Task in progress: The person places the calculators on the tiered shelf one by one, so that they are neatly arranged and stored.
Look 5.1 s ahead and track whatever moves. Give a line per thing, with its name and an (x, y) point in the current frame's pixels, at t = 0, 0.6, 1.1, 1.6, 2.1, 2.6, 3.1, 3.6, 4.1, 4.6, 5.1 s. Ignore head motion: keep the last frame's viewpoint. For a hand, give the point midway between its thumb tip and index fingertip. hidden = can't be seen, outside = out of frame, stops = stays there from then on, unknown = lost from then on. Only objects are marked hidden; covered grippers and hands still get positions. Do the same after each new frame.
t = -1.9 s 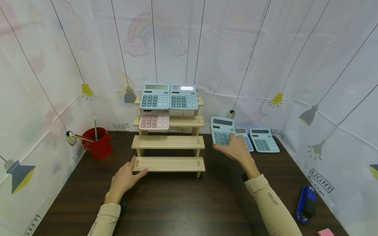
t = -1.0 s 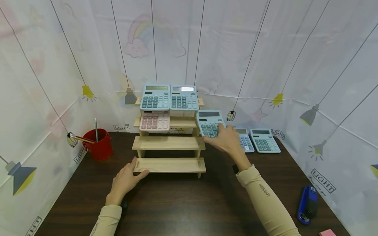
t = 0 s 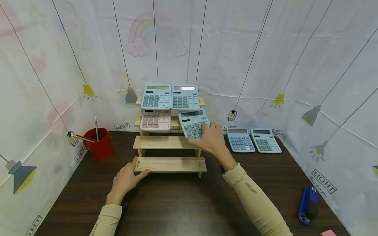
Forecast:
light teal calculator: (195, 124) (187, 123) (186, 122) stops
right hand: (202, 131) (194, 130) (190, 126) (192, 127) (193, 126) (196, 125) (223, 130) (239, 140) (244, 142) (242, 142) (243, 146)

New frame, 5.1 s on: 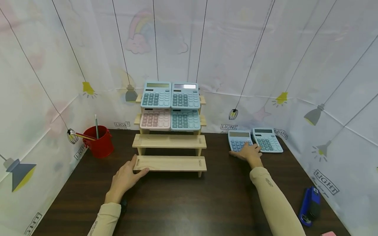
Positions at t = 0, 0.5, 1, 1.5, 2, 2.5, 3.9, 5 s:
blue calculator: (240, 142) (239, 147) (233, 147) (221, 144) (214, 145) (205, 146) (185, 144) (165, 141)
right hand: (244, 146) (244, 151) (239, 151) (227, 148) (221, 149) (211, 151) (190, 148) (175, 145)

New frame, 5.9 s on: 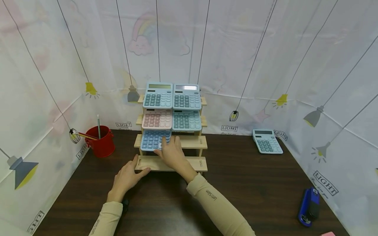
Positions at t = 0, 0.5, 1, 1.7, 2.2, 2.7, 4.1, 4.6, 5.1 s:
light teal calculator: (268, 142) (268, 142) (268, 142) (268, 142) (266, 139) (264, 140) (257, 145) (247, 143) (233, 145)
right hand: (167, 143) (174, 145) (216, 147) (265, 145) (270, 146) (269, 145) (262, 151) (252, 150) (239, 152)

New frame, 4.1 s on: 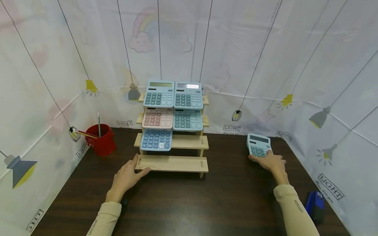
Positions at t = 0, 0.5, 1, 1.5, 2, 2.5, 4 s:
light teal calculator: (260, 147) (249, 145) (235, 146) (221, 146) (213, 147) (200, 149) (186, 141)
right hand: (265, 152) (254, 151) (241, 153) (228, 152) (219, 153) (208, 155) (192, 144)

